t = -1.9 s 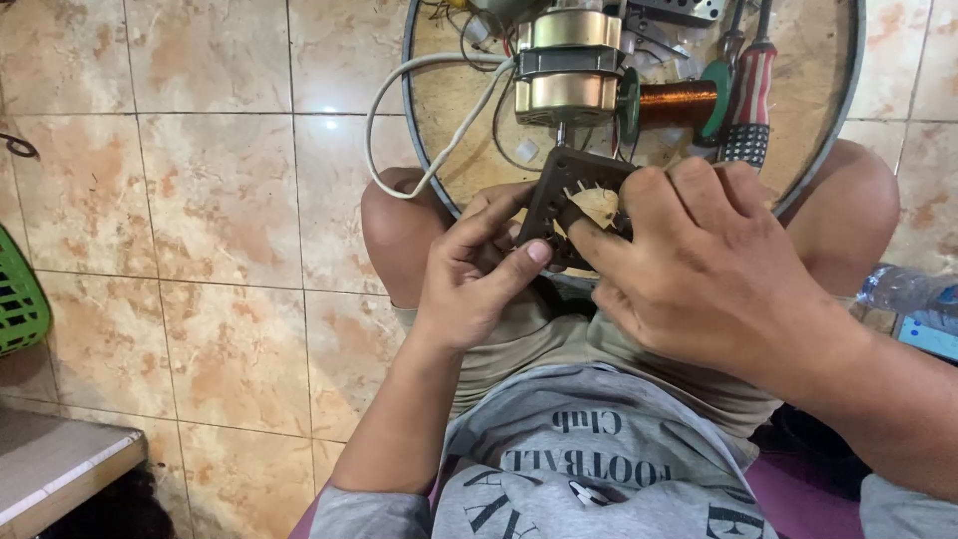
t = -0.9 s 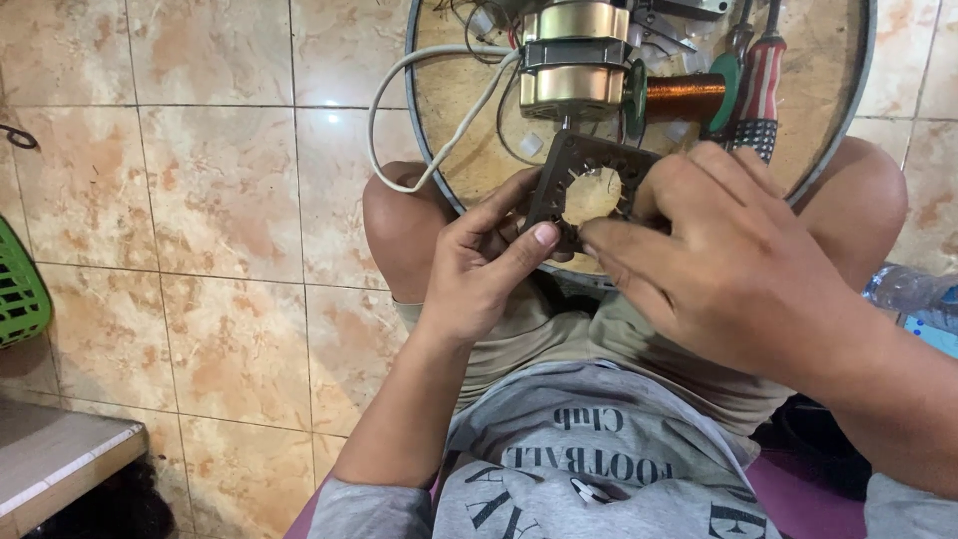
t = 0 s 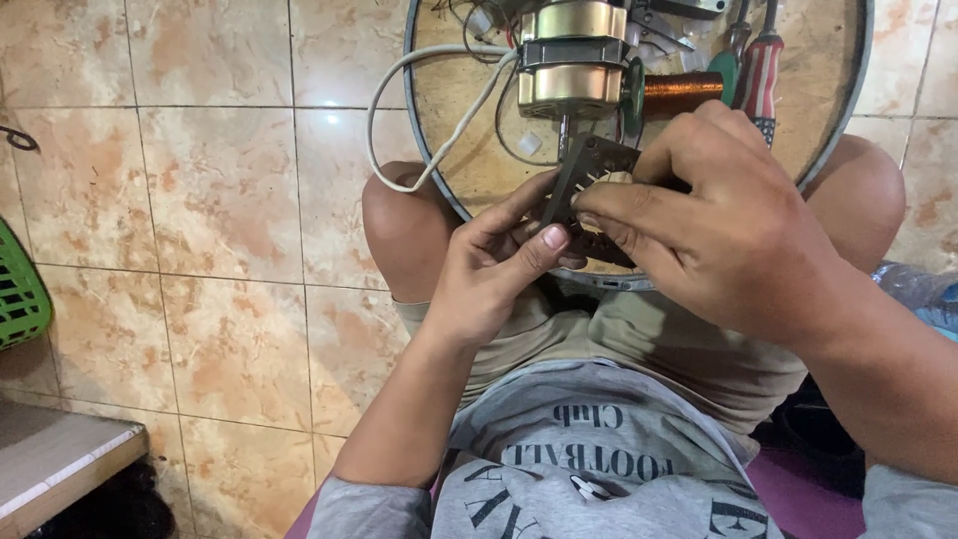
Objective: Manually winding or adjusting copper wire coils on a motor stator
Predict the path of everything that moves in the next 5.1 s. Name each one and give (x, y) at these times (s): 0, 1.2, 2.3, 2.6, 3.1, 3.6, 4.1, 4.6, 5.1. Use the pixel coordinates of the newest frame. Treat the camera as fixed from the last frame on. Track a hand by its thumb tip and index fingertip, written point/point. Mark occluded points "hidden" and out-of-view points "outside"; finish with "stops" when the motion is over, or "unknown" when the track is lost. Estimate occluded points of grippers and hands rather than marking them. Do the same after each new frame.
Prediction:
dark square motor stator core: (602, 202) (609, 242) (590, 229) (591, 235) (594, 238) (602, 233) (601, 221) (605, 218) (604, 231)
left hand: (554, 242)/(558, 180) (551, 244)/(573, 202) (546, 260)/(549, 196) (551, 265)/(551, 200) (550, 270)/(556, 204) (555, 271)/(564, 207) (550, 259)/(556, 193) (555, 254)/(562, 192) (558, 265)/(568, 201)
right hand: (609, 215)/(589, 200) (596, 219)/(581, 195) (644, 273)/(604, 251) (624, 260)/(590, 234) (614, 287)/(585, 232) (619, 286)/(603, 245) (619, 236)/(619, 212) (599, 233)/(595, 207) (592, 230)/(594, 202)

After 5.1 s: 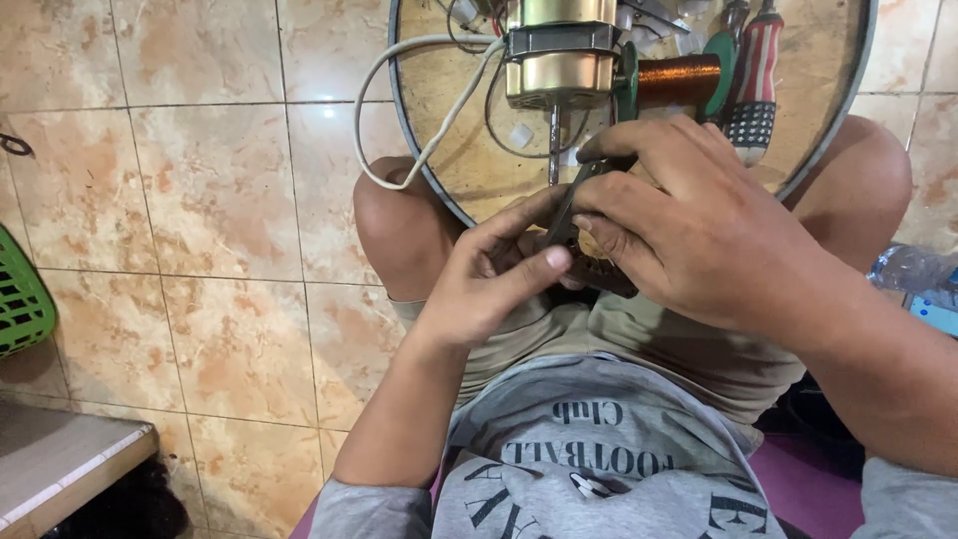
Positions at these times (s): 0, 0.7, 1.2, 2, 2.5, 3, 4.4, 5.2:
dark square motor stator core: (602, 228) (595, 242) (580, 227) (593, 221) (589, 213) (601, 217) (606, 235) (591, 222)
left hand: (556, 263)/(565, 198) (559, 268)/(566, 208) (537, 249)/(546, 192) (538, 262)/(549, 197) (541, 254)/(546, 187) (552, 261)/(557, 193) (567, 278)/(579, 201) (549, 251)/(556, 189)
right hand: (589, 228)/(590, 199) (626, 231)/(585, 218) (621, 250)/(580, 216) (600, 284)/(583, 239) (616, 234)/(620, 211) (594, 225)/(587, 209) (592, 208)/(587, 185) (634, 247)/(579, 225)

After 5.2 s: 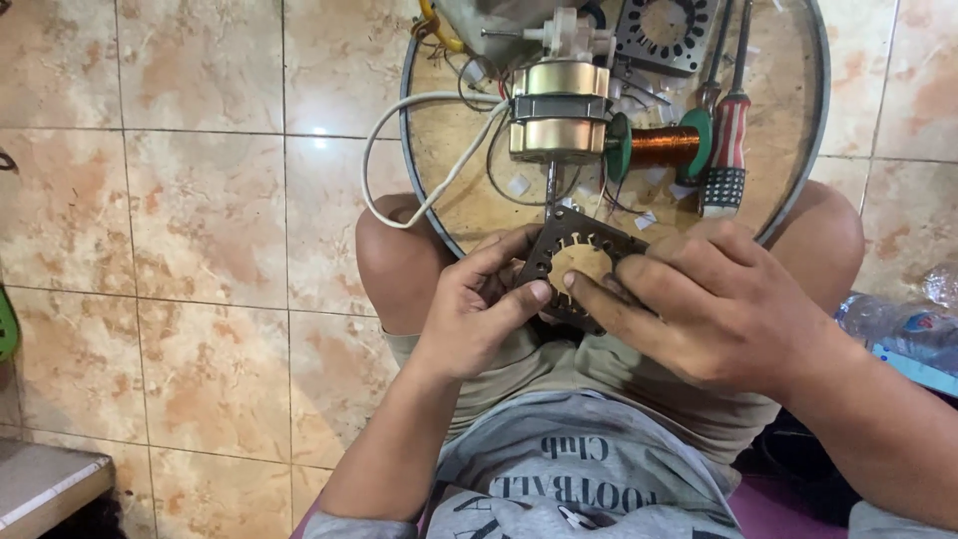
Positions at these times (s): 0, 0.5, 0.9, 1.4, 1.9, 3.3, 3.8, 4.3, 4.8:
dark square motor stator core: (579, 269) (585, 258) (595, 234) (611, 163) (619, 143) (610, 130) (637, 156) (632, 167) (624, 162)
left hand: (540, 293)/(548, 236) (544, 288)/(550, 228) (552, 266)/(559, 202) (547, 204)/(562, 138) (557, 197)/(568, 124) (555, 182)/(556, 117) (581, 200)/(595, 132) (588, 220)/(597, 136) (591, 205)/(595, 134)
right hand: (618, 295)/(569, 273) (610, 300)/(581, 263) (619, 282)/(591, 244) (635, 208)/(602, 174) (639, 181)/(614, 145) (628, 184)/(616, 163) (632, 136)/(630, 105) (624, 154)/(636, 120) (606, 152)/(613, 121)

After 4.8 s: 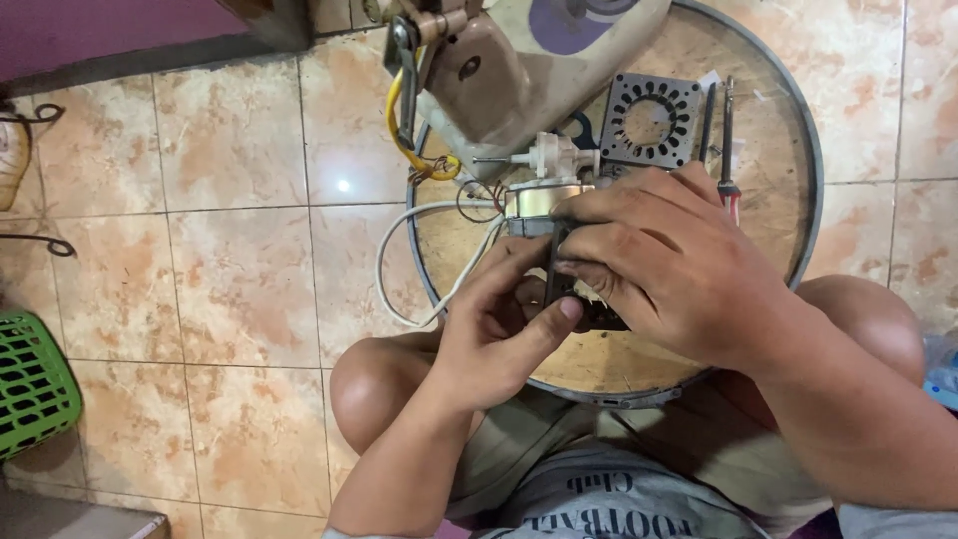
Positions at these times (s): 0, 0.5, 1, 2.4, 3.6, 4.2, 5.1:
dark square motor stator core: (591, 275) (574, 259) (571, 272) (581, 262) (586, 191) (606, 198) (600, 202)
left hand: (568, 311)/(567, 249) (549, 290)/(537, 229) (539, 298)/(541, 239) (549, 302)/(546, 238) (554, 264)/(523, 179) (571, 260)/(553, 180) (563, 280)/(536, 189)
right hand: (576, 268)/(576, 247) (577, 289)/(563, 267) (601, 295)/(569, 274) (588, 284)/(582, 278) (608, 257)/(609, 231) (618, 264)/(611, 242) (609, 285)/(597, 252)

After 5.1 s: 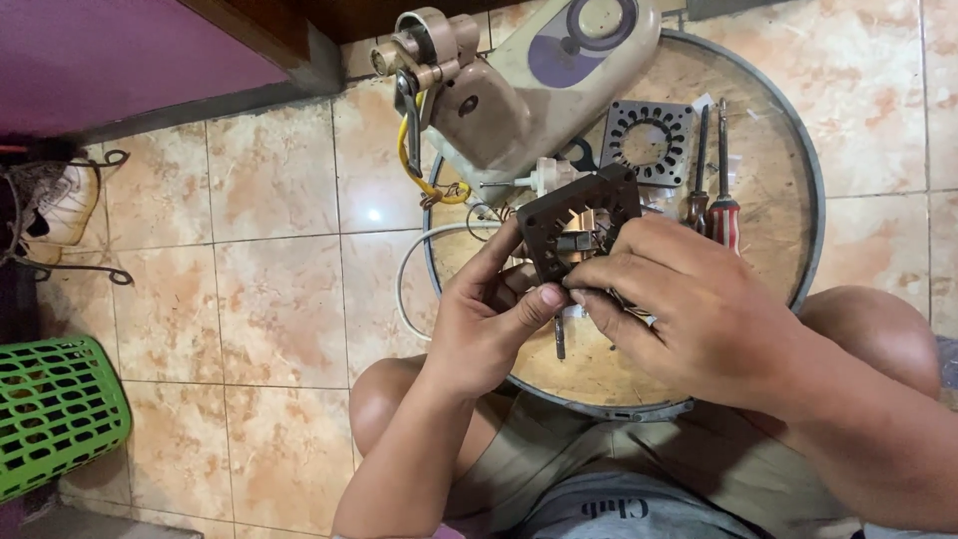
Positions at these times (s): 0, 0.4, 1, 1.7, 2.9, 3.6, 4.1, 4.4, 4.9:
dark square motor stator core: (584, 228) (582, 229) (610, 275) (599, 289) (575, 281) (565, 273) (567, 267) (576, 269) (581, 271)
left hand: (553, 302)/(528, 215) (554, 302)/(531, 214) (566, 318)/(569, 244) (566, 325)/(571, 253) (538, 306)/(545, 252) (526, 303)/(528, 235) (528, 296)/(528, 235) (545, 297)/(541, 237) (551, 304)/(544, 242)
right hand: (591, 307)/(577, 276) (594, 308)/(583, 283) (608, 259)/(600, 252) (593, 281)/(583, 263) (595, 319)/(563, 276) (605, 314)/(577, 263) (602, 302)/(577, 275) (581, 296)/(567, 276) (575, 293)/(573, 285)

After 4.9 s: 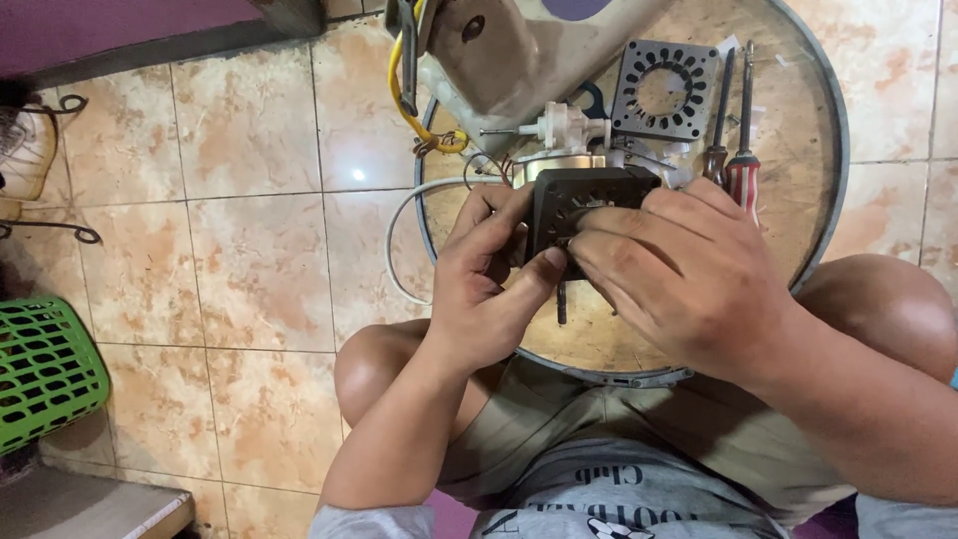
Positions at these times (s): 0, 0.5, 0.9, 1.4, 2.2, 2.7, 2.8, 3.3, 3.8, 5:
dark square motor stator core: (590, 223) (589, 224) (590, 227) (603, 224) (527, 236) (372, 236) (360, 230) (400, 214) (584, 229) (594, 235)
left hand: (555, 261)/(549, 193) (551, 259)/(551, 196) (552, 265)/(554, 204) (566, 277)/(563, 199) (495, 300)/(484, 218) (376, 324)/(325, 225) (363, 320)/(321, 229) (381, 301)/(345, 206) (546, 299)/(534, 209) (558, 300)/(549, 213)
right hand: (583, 247)/(582, 238) (597, 254)/(577, 238) (604, 253)/(577, 233) (625, 265)/(593, 229) (556, 280)/(520, 254) (415, 279)/(397, 267) (404, 271)/(384, 263) (421, 259)/(416, 247) (610, 268)/(574, 244) (601, 302)/(564, 267)

